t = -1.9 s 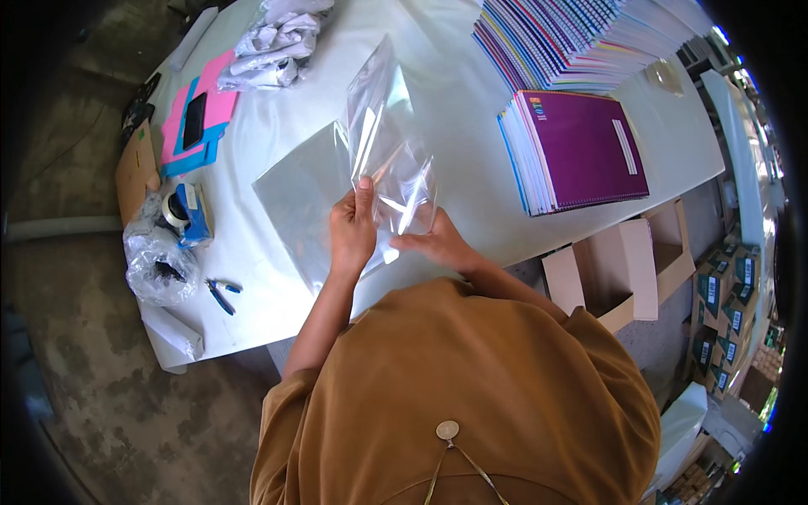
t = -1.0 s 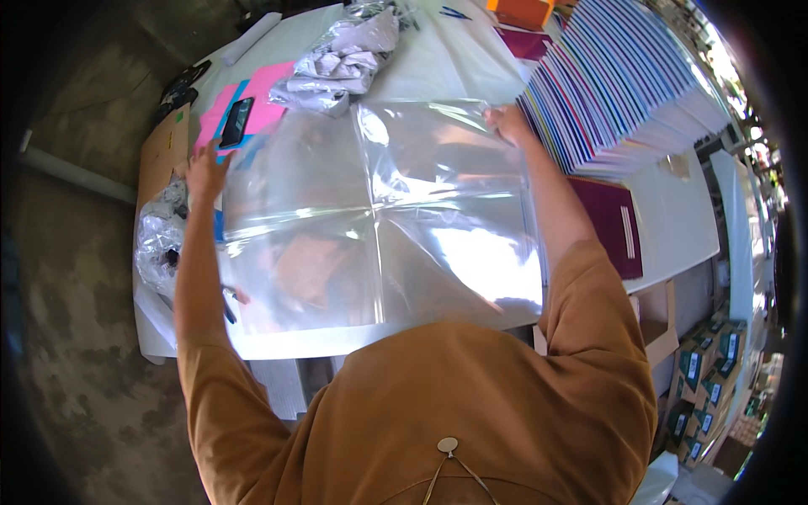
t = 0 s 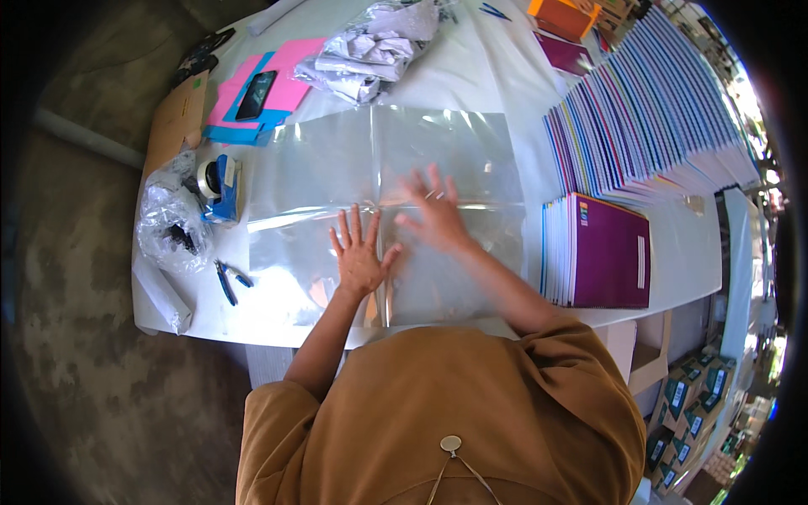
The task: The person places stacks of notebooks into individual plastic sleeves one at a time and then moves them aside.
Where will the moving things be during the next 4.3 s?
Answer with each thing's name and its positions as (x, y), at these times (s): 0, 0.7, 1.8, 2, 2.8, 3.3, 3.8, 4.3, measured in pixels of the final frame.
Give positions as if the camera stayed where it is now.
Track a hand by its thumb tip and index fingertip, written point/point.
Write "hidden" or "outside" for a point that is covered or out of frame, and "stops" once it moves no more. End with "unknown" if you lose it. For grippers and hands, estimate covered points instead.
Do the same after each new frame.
bundle of spiral notebooks with blue and purple covers: hidden hidden hidden (724, 110) (721, 112) (468, 203) (390, 294) (381, 206)
left hand: (396, 244)/(371, 210) (376, 262)/(354, 228) (357, 259)/(339, 221) (568, 169)/(558, 131) (700, 66)/(674, 67) (384, 288)/(375, 234) (348, 319)/(325, 261) (348, 245)/(342, 243)
right hand: (401, 220)/(405, 177) (470, 268)/(483, 240) (541, 308)/(553, 289) (715, 233)/(734, 227) (730, 193)/(752, 189) (546, 291)/(569, 194) (439, 323)/(460, 231) (419, 234)/(434, 228)

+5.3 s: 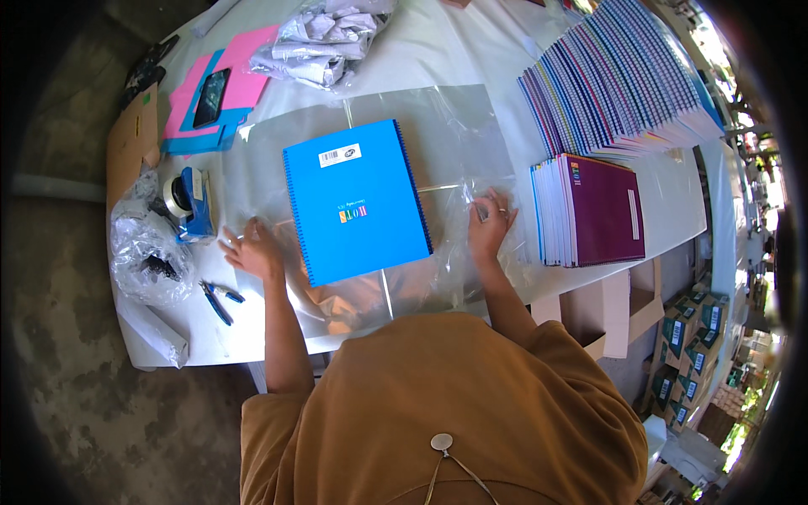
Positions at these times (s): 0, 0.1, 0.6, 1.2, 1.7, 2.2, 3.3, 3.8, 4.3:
clear plastic wrapping sheet: (369, 202) (363, 204) (364, 214) (361, 216) (361, 217) (355, 214) (348, 214) (364, 209) (353, 209)
crumpled clear plastic bag with black scraps: (150, 252) (150, 252) (150, 252) (150, 252) (150, 252) (150, 252) (150, 252) (150, 252) (130, 261)
left hand: (259, 224)/(245, 220) (237, 235)/(229, 236) (231, 223)/(236, 236) (231, 234)/(230, 233) (288, 260)/(279, 272) (367, 240)/(367, 223) (315, 203)/(297, 178) (345, 219)/(304, 198) (168, 261)/(159, 257)
right hand: (473, 208)/(485, 197) (470, 197)/(487, 187) (494, 176)/(492, 176) (506, 170)/(505, 171) (480, 166)/(490, 177) (365, 214)/(368, 233) (340, 230)/(352, 233) (342, 232)/(354, 239) (352, 234)/(344, 239)

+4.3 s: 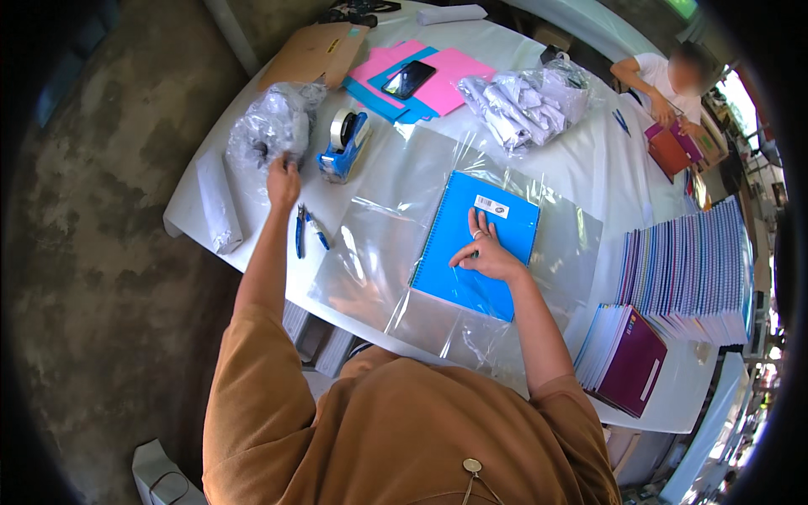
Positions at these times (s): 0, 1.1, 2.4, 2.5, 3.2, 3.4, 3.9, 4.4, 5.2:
clear plastic wrapping sheet: (475, 250) (472, 253) (475, 251) (475, 252) (478, 254) (472, 253) (475, 254) (466, 254) (505, 253)
bundle of spiral notebooks with blue and purple covers: (476, 245) (476, 245) (476, 245) (476, 245) (476, 245) (476, 245) (476, 245) (469, 250) (507, 243)
left hand: (291, 162)/(284, 153) (327, 161)/(324, 167) (322, 162)/(314, 158) (318, 162)/(312, 159) (314, 199)/(324, 202) (293, 178)/(297, 180) (437, 239)/(415, 218) (438, 172)/(424, 190) (466, 235)/(446, 180)
right hand: (461, 266)/(453, 266) (454, 262)/(471, 205) (455, 260)/(471, 201) (454, 260)/(470, 200) (457, 262)/(474, 205) (454, 267)/(472, 203) (450, 267)/(476, 198) (476, 302)/(473, 285) (545, 255)/(595, 238)

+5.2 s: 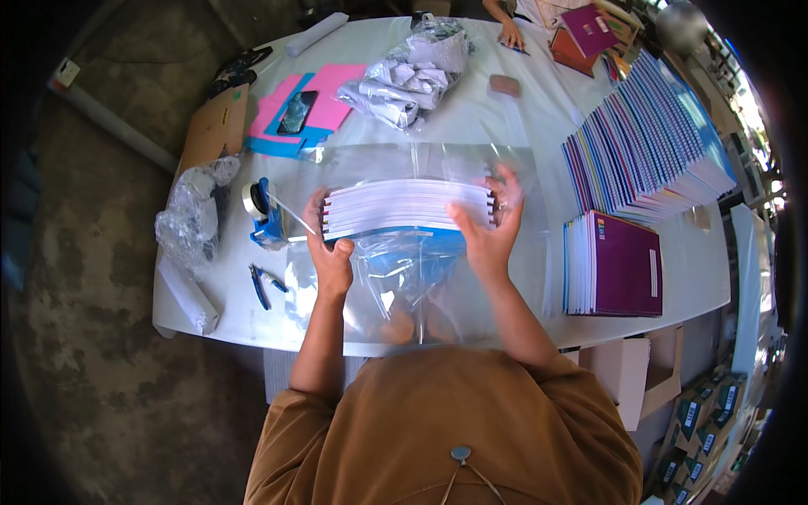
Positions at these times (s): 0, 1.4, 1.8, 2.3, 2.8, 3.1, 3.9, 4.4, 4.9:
clear plastic wrapping sheet: (407, 227) (429, 210) (407, 216) (412, 213) (413, 213) (411, 217) (396, 208) (411, 198) (402, 208)
bundle of spiral notebooks with blue and purple covers: (407, 217) (434, 210) (407, 212) (414, 210) (415, 210) (410, 212) (396, 208) (412, 211) (403, 211)
left hand: (354, 232)/(330, 191) (400, 190)/(414, 175) (350, 243)/(351, 240) (260, 221)/(268, 223) (289, 229)/(310, 240) (410, 232)/(412, 265) (353, 240)/(332, 212) (310, 129)/(307, 157) (346, 212)/(320, 179)
right hand: (448, 209)/(496, 166) (424, 222)/(411, 202) (427, 228)/(425, 236) (432, 227)/(431, 235) (431, 226)/(429, 237) (429, 237)/(418, 214) (474, 235)/(501, 163) (514, 96)/(485, 120) (381, 260)/(376, 207)

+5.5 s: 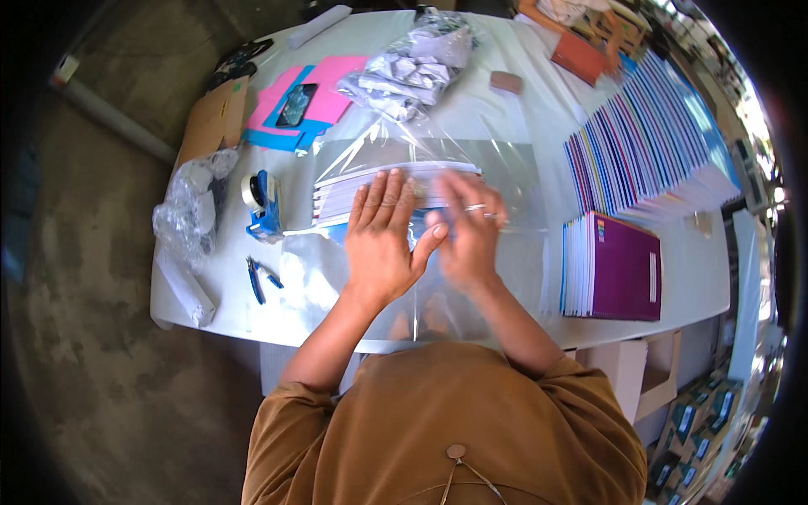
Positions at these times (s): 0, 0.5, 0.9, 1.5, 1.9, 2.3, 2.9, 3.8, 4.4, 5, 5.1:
clear plastic wrapping sheet: (401, 192) (396, 193) (395, 198) (401, 205) (401, 203) (395, 207) (420, 288) (681, 283) (673, 279) stops
bundle of spiral notebooks with blue and purple covers: (401, 199) (395, 202) (395, 198) (401, 205) (400, 201) (395, 203) (420, 288) (681, 283) (673, 279) stops
bundle of spiral notebooks with blue cover: (697, 126) (697, 126) (697, 126) (697, 126) (697, 126) (697, 126) (697, 126) (697, 126) (698, 137) (703, 139) (710, 155)
left hand: (435, 222)/(409, 182) (387, 140)/(383, 129) (400, 225)/(408, 221) (247, 208)/(255, 220) (252, 241)/(262, 242) (357, 223)/(373, 252) (364, 261)/(386, 268) (669, 322)/(674, 279) (697, 117)/(662, 113) (726, 135)/(700, 130) (717, 134)/(692, 131)
right hand: (434, 214)/(450, 180) (403, 220)/(390, 190) (425, 209)/(430, 204) (421, 215)/(424, 222) (420, 213)/(425, 221) (416, 217)/(422, 227) (450, 327)/(431, 306) (677, 314)/(677, 305) (713, 189)/(719, 177) (721, 192)/(721, 178) (729, 204)/(725, 191)

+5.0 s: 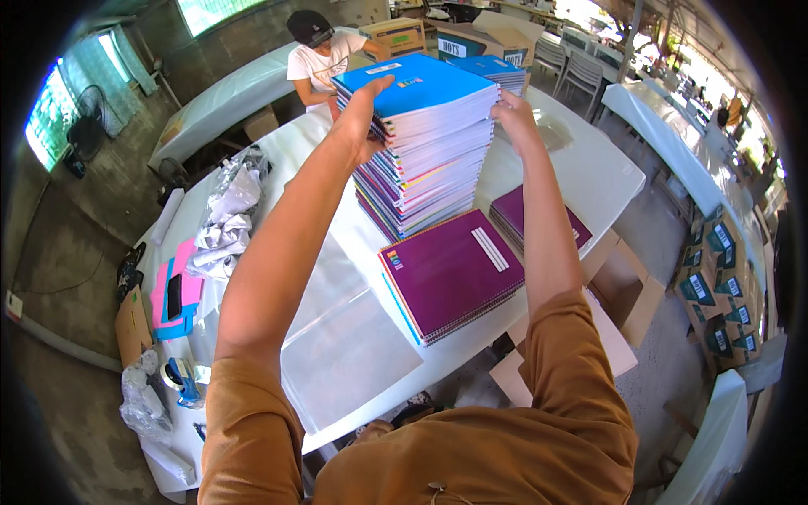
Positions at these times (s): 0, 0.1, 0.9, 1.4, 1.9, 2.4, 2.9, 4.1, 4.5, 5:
clear plastic wrapping sheet: (290, 338) (290, 338) (290, 338) (290, 338) (290, 338) (290, 338) (290, 351) (291, 360) (280, 360) (270, 357)
bundle of spiral notebooks with blue cover: (417, 95) (426, 101) (276, 340) (271, 357) (273, 355) stops
left hand: (400, 73)/(398, 94) (387, 87)/(388, 107) (271, 403)/(271, 386) (251, 392)/(242, 389) (238, 359)/(235, 353) (232, 361)/(231, 355) (227, 377)/(222, 375) (205, 400)/(217, 399) (210, 384)/(216, 386) (256, 365)/(260, 367)
right hand: (497, 110)/(491, 97) (505, 112)/(498, 105) (326, 348)/(322, 311) (314, 345)/(322, 317) (298, 333)/(308, 313) (317, 332)/(325, 313) (382, 315)/(382, 300) (371, 296)/(390, 284) (343, 292)/(353, 296) (272, 344)/(285, 351)

